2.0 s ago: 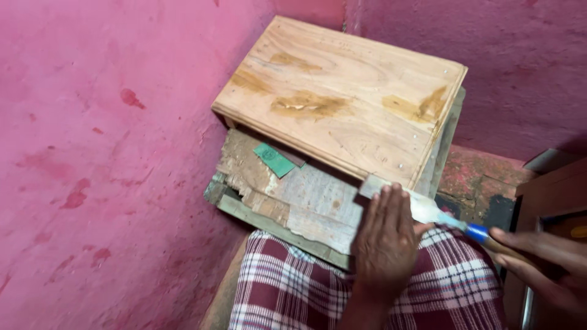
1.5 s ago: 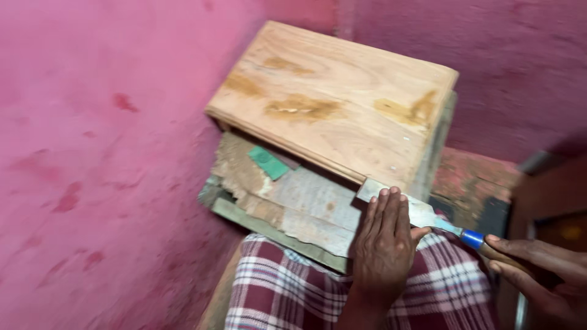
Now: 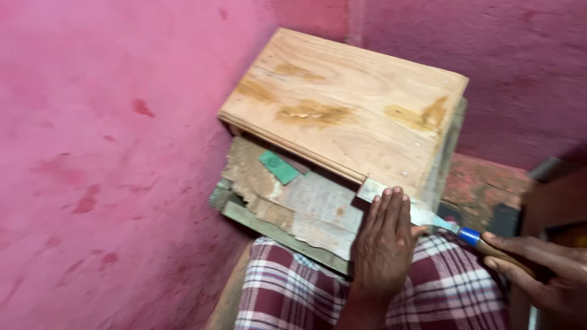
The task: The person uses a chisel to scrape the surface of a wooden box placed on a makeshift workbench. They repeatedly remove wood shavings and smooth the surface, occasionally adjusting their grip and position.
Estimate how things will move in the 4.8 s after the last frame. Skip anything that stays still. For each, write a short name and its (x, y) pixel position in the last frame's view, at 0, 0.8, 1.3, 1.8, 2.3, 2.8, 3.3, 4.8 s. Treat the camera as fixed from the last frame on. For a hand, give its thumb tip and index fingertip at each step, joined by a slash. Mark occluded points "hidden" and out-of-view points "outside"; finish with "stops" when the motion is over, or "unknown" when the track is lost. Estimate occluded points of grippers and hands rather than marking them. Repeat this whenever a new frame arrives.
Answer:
wooden-handled chisel with blue collar: (450, 227) (463, 235) (446, 225) (443, 221) (440, 218) (437, 223) (458, 227) (451, 215)
left hand: (424, 229)/(402, 197) (435, 235)/(416, 204) (422, 227)/(403, 194) (415, 224)/(396, 192) (413, 224)/(395, 194) (411, 224)/(391, 195) (432, 226)/(412, 202) (425, 223)/(406, 193)
right hand: (490, 259)/(488, 232) (504, 272)/(499, 241) (486, 261)/(487, 239) (487, 261)/(483, 234) (487, 251)/(479, 232) (480, 260)/(476, 236) (502, 258)/(491, 235) (502, 255)/(495, 228)

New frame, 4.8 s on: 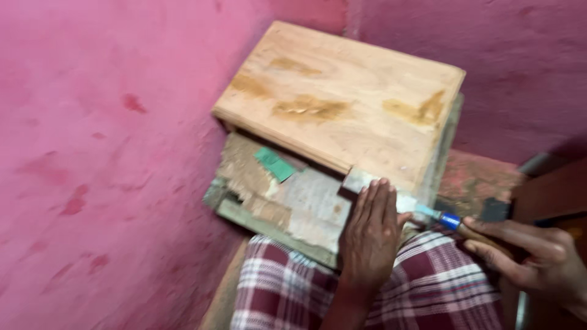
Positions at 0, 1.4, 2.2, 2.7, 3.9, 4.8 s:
wooden-handled chisel with blue collar: (433, 214) (257, 119) (347, 82) (353, 79) (324, 80) (338, 83)
left hand: (409, 223)/(391, 193) (253, 107)/(261, 108) (375, 30)/(374, 40) (391, 15)/(378, 43) (342, 0)/(332, 45) (368, 21)/(359, 49)
right hand: (481, 250)/(474, 224) (349, 219)/(344, 220) (347, 145)/(351, 155) (345, 146)/(344, 151) (344, 140)/(344, 156) (347, 140)/(336, 150)

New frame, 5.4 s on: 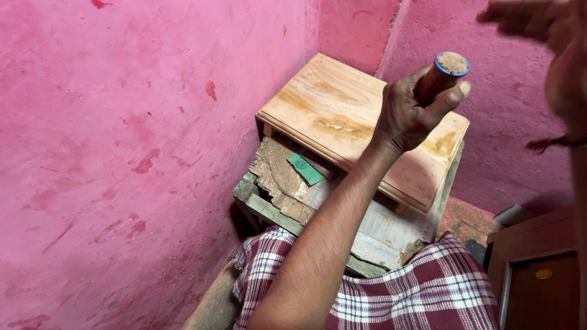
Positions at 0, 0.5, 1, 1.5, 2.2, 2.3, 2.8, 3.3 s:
wooden-handled chisel with blue collar: (421, 112) (429, 102) (425, 107) (417, 100) (357, 105) (355, 111) (423, 144) (419, 150)
left hand: (467, 88)/(455, 90) (473, 82)/(464, 68) (466, 91)/(462, 79) (450, 96)/(442, 92) (379, 46)/(375, 65) (365, 48)/(362, 70) (380, 180)/(366, 192) (384, 188)/(369, 188)
right hand: (444, 62)/(424, 86) (352, 92)/(355, 105) (366, 47)/(360, 66) (401, 36)/(375, 66) (475, 112)/(462, 113) (436, 148)/(422, 133) (414, 158)/(406, 158) (410, 165)/(403, 164)

